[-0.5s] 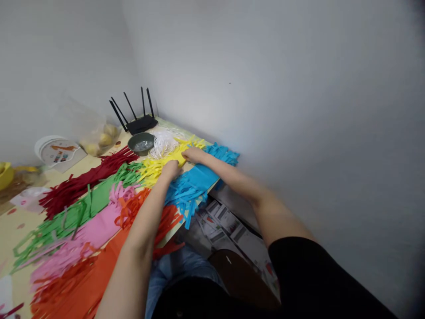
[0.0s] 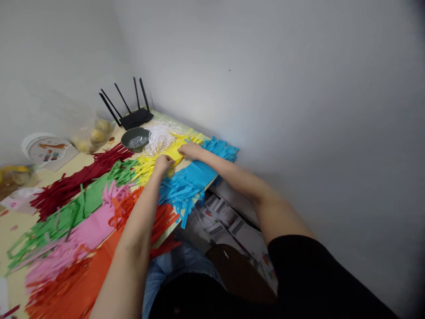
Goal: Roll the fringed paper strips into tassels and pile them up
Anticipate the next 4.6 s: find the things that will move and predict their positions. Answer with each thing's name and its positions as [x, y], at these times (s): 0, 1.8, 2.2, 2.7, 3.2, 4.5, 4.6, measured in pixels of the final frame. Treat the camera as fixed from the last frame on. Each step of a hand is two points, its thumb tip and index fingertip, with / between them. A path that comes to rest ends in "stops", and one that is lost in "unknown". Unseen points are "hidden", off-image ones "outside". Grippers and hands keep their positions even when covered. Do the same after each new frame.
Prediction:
yellow fringed paper strip: [173, 152] hidden [68, 240] [55, 251] [66, 263] [67, 264] [69, 261]
right hand: [183, 155]/[182, 156] [170, 153]/[173, 155] [55, 259]/[31, 245] [43, 263]/[33, 259] [79, 252]/[55, 270] [55, 278]/[54, 267] [60, 274]/[49, 263]

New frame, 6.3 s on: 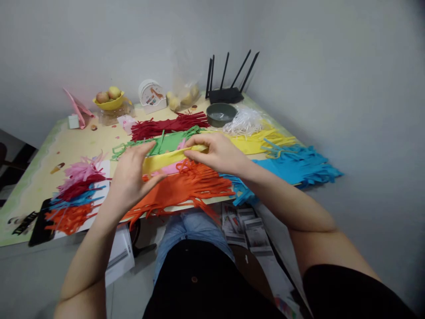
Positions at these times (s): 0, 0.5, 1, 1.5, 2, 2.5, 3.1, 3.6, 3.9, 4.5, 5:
yellow fringed paper strip: [167, 159] [170, 170] [167, 165] [165, 160] [165, 161] [166, 161] [163, 159] [164, 161] [166, 162] [165, 167] [169, 177]
left hand: [162, 171]/[158, 153] [167, 170]/[156, 184] [160, 168]/[148, 178] [153, 165]/[150, 171] [142, 175]/[144, 172] [153, 169]/[147, 161] [143, 166]/[147, 164] [151, 169]/[146, 169] [153, 170]/[149, 169] [149, 174]/[151, 175] [166, 182]/[169, 177]
right hand: [184, 153]/[182, 154] [177, 164]/[178, 165] [181, 162]/[184, 162] [180, 159]/[183, 159] [195, 157]/[186, 162] [183, 158]/[178, 150] [188, 155]/[175, 157] [183, 157]/[174, 154] [182, 160]/[181, 159] [185, 167]/[179, 169] [187, 176]/[178, 182]

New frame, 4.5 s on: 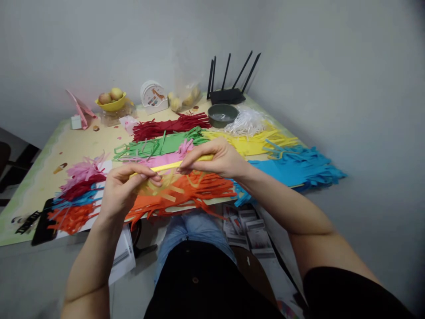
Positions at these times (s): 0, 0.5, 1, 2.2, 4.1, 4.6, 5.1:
yellow fringed paper strip: [167, 167] [170, 178] [175, 171] [164, 177] [170, 149] [168, 144] [156, 163]
left hand: [151, 174]/[153, 176] [167, 182]/[170, 178] [169, 177]/[166, 182] [154, 166]/[163, 159] [167, 134]/[168, 139] [166, 133]/[165, 135] [154, 147]/[154, 150]
right hand: [186, 167]/[181, 170] [188, 176]/[180, 182] [189, 171]/[180, 177] [156, 170]/[156, 170] [212, 113]/[216, 109] [173, 126]/[171, 126] [158, 147]/[157, 146]

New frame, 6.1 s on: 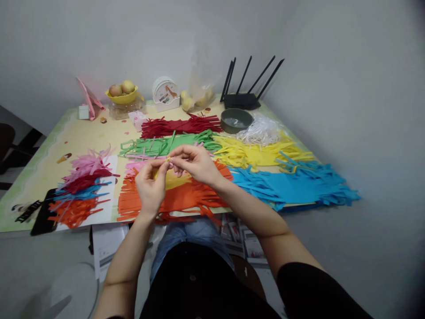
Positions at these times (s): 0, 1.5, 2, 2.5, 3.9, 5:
yellow fringed paper strip: [173, 177] [170, 191] [163, 190] [159, 169] [166, 164] [100, 161]
left hand: [168, 162]/[168, 162] [166, 170]/[159, 168] [160, 164]/[158, 166] [161, 164]/[157, 162] [163, 162]/[160, 164] [97, 141]/[101, 141]
right hand: [168, 160]/[168, 160] [170, 163]/[167, 164] [172, 155]/[168, 157] [162, 159]/[160, 160] [167, 163]/[167, 168] [281, 161]/[279, 166]

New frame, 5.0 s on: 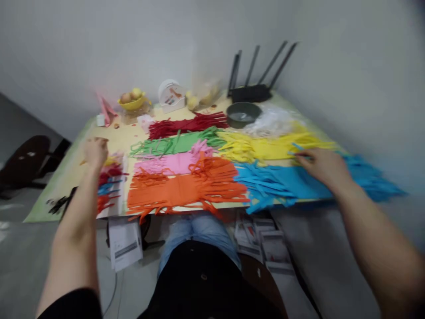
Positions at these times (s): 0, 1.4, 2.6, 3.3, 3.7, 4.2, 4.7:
yellow fringed paper strip: [108, 161] hidden hidden [99, 157] stops
yellow fringed paper strip: hidden [276, 137] [279, 129] [212, 82] [184, 124] [163, 137] [163, 144]
left hand: [106, 144]/[110, 144] [271, 146]/[269, 146] [271, 118]/[273, 117] [185, 88]/[180, 88] [174, 121]/[173, 120] [152, 142]/[154, 143] [144, 150]/[147, 146]
right hand: [284, 152]/[285, 157] [287, 147]/[284, 143] unknown

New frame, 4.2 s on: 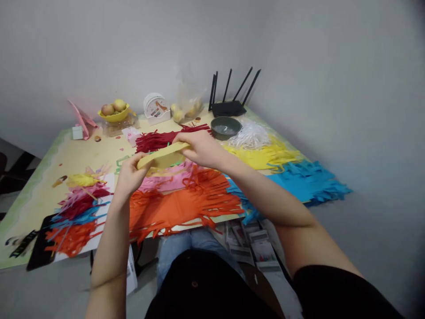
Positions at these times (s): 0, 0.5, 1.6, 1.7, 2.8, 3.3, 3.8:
yellow fringed paper strip: [163, 157] [165, 166] [171, 171] [172, 171] [173, 168] [171, 168] [170, 168]
left hand: [152, 163]/[153, 163] [143, 172]/[146, 168] [150, 184]/[158, 176] [158, 176]/[155, 172] [152, 177]/[157, 177] [160, 174]/[152, 176] [157, 172]/[154, 170]
right hand: [182, 151]/[172, 150] [196, 158]/[182, 159] [194, 163]/[188, 168] [189, 166]/[187, 165] [200, 165]/[191, 167] [187, 163]/[188, 166] [185, 164]/[183, 163]

